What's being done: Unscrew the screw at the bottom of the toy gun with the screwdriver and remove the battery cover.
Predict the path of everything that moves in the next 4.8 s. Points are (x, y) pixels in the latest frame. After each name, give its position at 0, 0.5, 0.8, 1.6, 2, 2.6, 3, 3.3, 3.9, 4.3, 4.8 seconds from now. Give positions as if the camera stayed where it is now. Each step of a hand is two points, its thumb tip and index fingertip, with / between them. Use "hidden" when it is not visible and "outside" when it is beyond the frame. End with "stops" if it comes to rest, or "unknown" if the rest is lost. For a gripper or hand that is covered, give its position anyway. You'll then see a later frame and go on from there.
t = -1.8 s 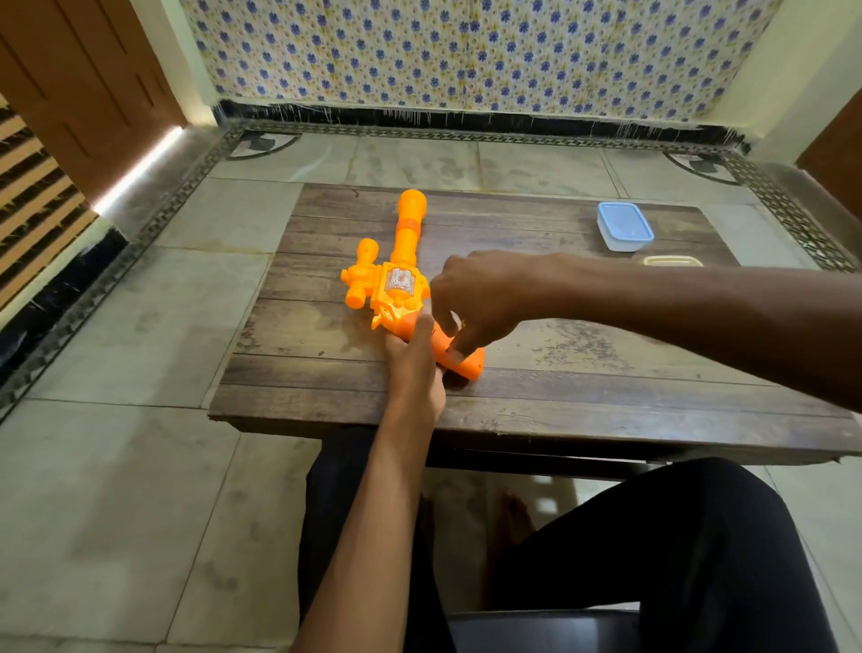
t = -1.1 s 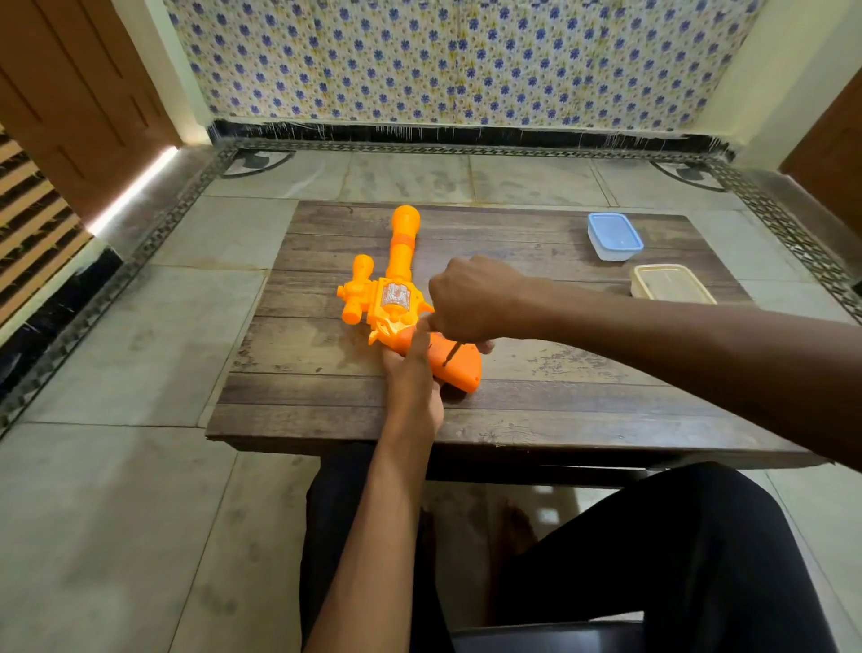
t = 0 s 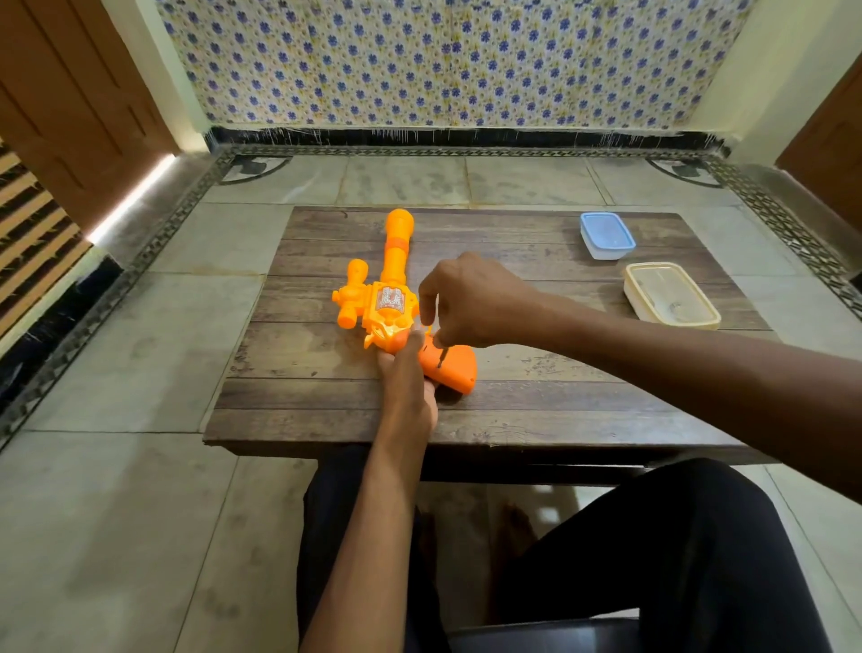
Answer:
yellow screwdriver: (446, 349) (448, 349) (450, 346) (451, 353) (450, 346) (452, 343) (452, 346) (452, 348) (480, 347) (529, 328) (582, 341)
right hand: (438, 332)/(431, 316) (431, 339)/(425, 289) (435, 309)/(439, 296) (430, 313)/(449, 305) (412, 316)/(448, 310) (432, 302)/(448, 302) (431, 312)/(448, 312) (425, 319)/(444, 310) (482, 348)/(473, 334) (532, 329)/(526, 326) (582, 353)/(587, 345)

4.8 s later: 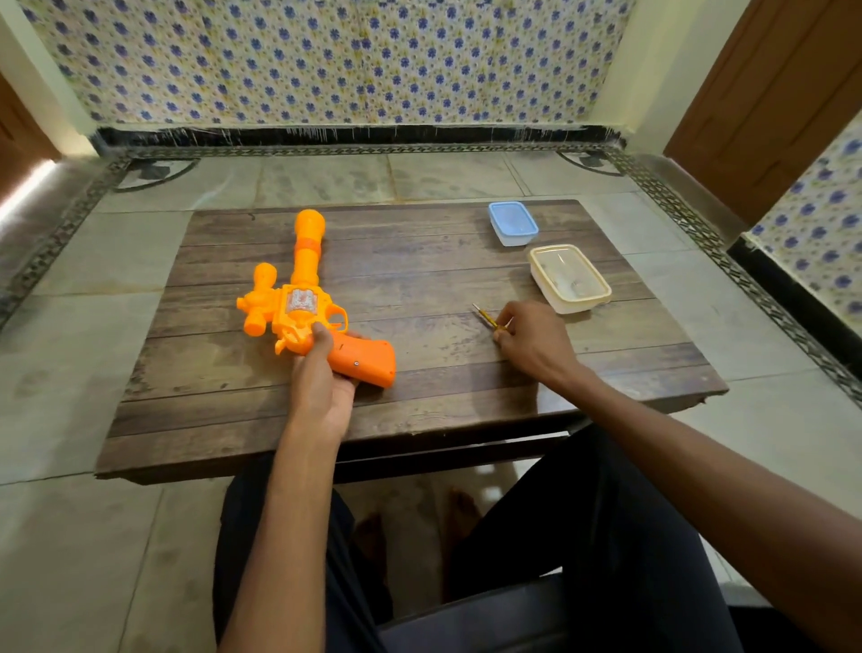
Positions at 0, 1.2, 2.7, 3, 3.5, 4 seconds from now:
orange toy gun: (302, 308) (418, 257) (409, 252) (410, 253) (407, 250) (303, 297)
yellow screwdriver: (494, 323) (509, 337) stops
left hand: (323, 322)/(332, 320) (446, 300)/(406, 256) (432, 291)/(393, 250) (435, 293)/(396, 252) (437, 288)/(401, 249) (340, 335)/(334, 324)
right hand: (495, 335)/(500, 327) (435, 338)/(423, 328) (427, 332)/(418, 324) (427, 333)/(420, 327) (432, 330)/(417, 325) (434, 357)/(425, 344)

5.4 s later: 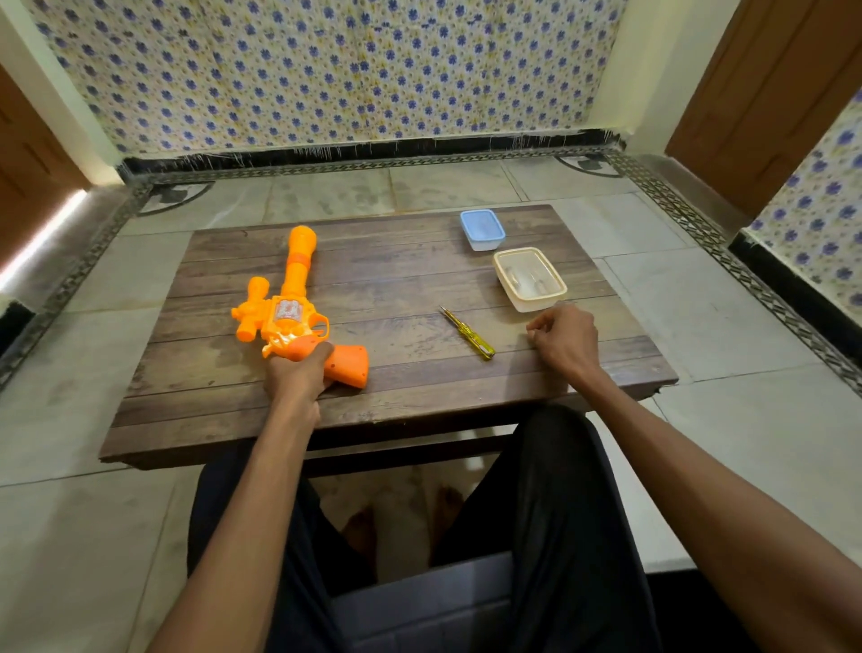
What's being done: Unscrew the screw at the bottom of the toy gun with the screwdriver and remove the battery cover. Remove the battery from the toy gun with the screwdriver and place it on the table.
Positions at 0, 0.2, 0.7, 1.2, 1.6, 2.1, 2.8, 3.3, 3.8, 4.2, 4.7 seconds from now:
yellow screwdriver: (467, 334) (467, 334) (467, 334) (467, 334) (467, 334) (467, 334) (467, 334) (446, 315) (423, 304) (346, 316) (348, 315)
orange battery cover: (347, 365) (348, 364) (346, 364) (322, 364) (307, 363) (301, 348) (407, 348) stops
left hand: (330, 341)/(302, 338) (328, 340)/(301, 339) (327, 344)/(302, 342) (295, 337)/(298, 331) (295, 333)/(309, 330) (286, 330)/(317, 329) (294, 331)/(305, 328) stops
right hand: (535, 334)/(526, 332) (532, 333)/(525, 331) (434, 333)/(430, 324) (326, 382)/(331, 349) (326, 377)/(337, 355) (340, 363)/(328, 353) (439, 358)/(433, 359) (449, 325)/(444, 323) (420, 315)/(428, 315) (333, 304)/(346, 310) (332, 306)/(342, 308)

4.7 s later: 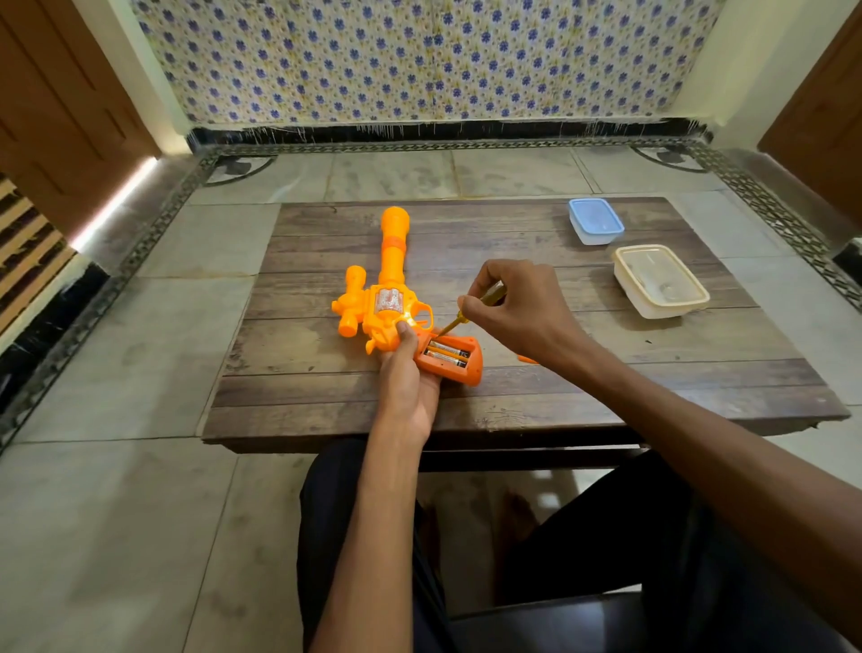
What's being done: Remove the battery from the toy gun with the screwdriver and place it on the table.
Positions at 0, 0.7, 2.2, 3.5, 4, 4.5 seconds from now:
yellow screwdriver: (471, 308) (447, 295) (455, 300) (417, 287) (442, 289) (413, 290)
right hand: (462, 298)/(473, 301) (432, 281)/(452, 266) (443, 283)/(457, 269) (393, 268)/(393, 258) (422, 265)/(430, 252) (389, 271)/(390, 261)

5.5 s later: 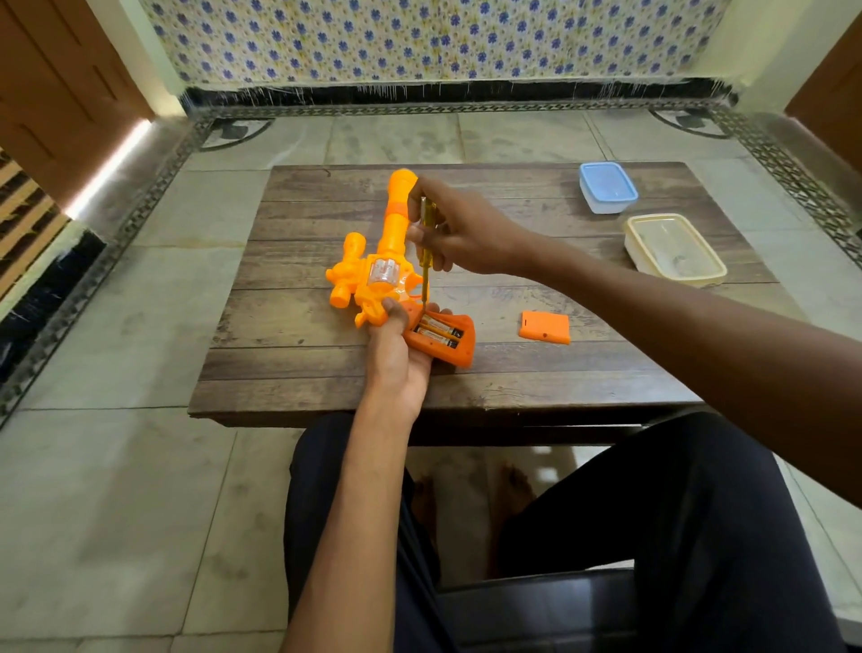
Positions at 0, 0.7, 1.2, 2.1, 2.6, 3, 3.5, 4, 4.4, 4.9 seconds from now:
yellow screwdriver: (427, 252) (402, 261) (430, 239) (431, 298) (488, 241) (560, 246) (529, 237) (444, 270) (425, 269) (397, 267)
AA battery: (440, 327) (444, 329) (443, 327) (442, 328) (466, 299) (556, 293) stops
right hand: (410, 228)/(417, 217) (383, 241)/(380, 236) (415, 207)/(403, 200) (423, 308)/(425, 313) (460, 279)/(462, 272) (540, 279)/(549, 275) (516, 190)/(500, 223) (427, 243)/(444, 254) (395, 253)/(429, 263) (366, 256)/(395, 255)

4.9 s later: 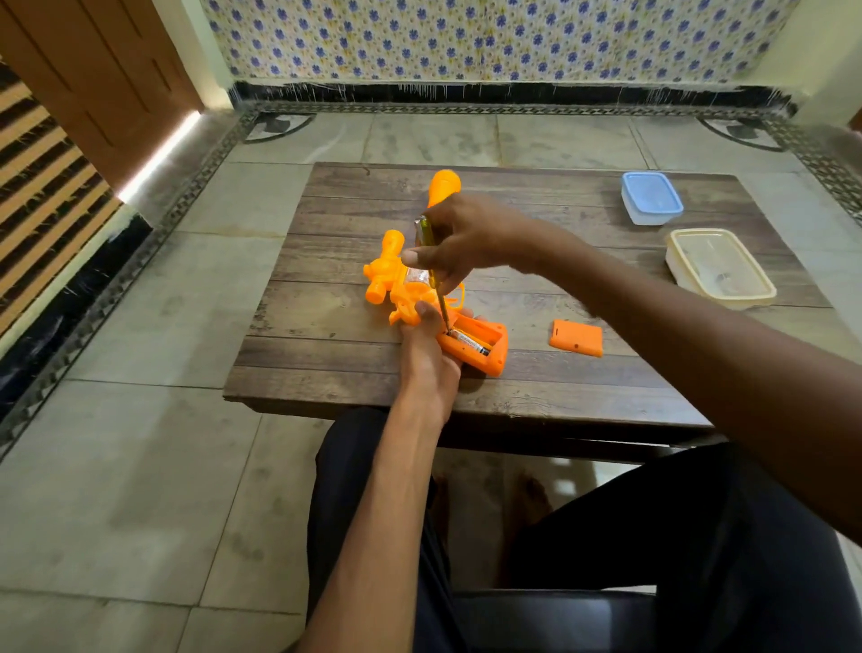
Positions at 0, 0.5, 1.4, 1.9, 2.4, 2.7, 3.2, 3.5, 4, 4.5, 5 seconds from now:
orange toy gun: (415, 283) (423, 277) (425, 278) (426, 277) (426, 277) (427, 274) (459, 220) (517, 202) (501, 177) (428, 249) (423, 273)
yellow screwdriver: (434, 269) (472, 254) (468, 310) (626, 245) (621, 261) (639, 249) (545, 336) (536, 325) (580, 333) (677, 287) (658, 278)
AA battery: (470, 342) (471, 341) (469, 334) (609, 298) (611, 305) (622, 306) stops
AA battery: hidden hidden hidden (456, 337) (456, 336) (454, 335) (486, 324) (509, 317) (551, 303) (648, 296) hidden
left hand: (436, 299)/(436, 293) (432, 297)/(441, 295) (435, 298)/(446, 292) (430, 297)/(445, 292) (430, 295)/(443, 289) (430, 291)/(442, 285) (482, 283)/(446, 237) (535, 254)/(498, 188) (517, 227)/(483, 165) (443, 296)/(425, 274) (446, 325)/(421, 300)
right hand: (403, 257)/(432, 257) (436, 225)/(445, 249) (462, 338)/(472, 322) (598, 277)/(606, 276) (598, 292)/(617, 285) (621, 250)/(618, 276) (523, 300)/(497, 301) (514, 293)/(492, 289) (551, 301)/(535, 297) (648, 290)/(666, 303) (639, 295)/(662, 293)

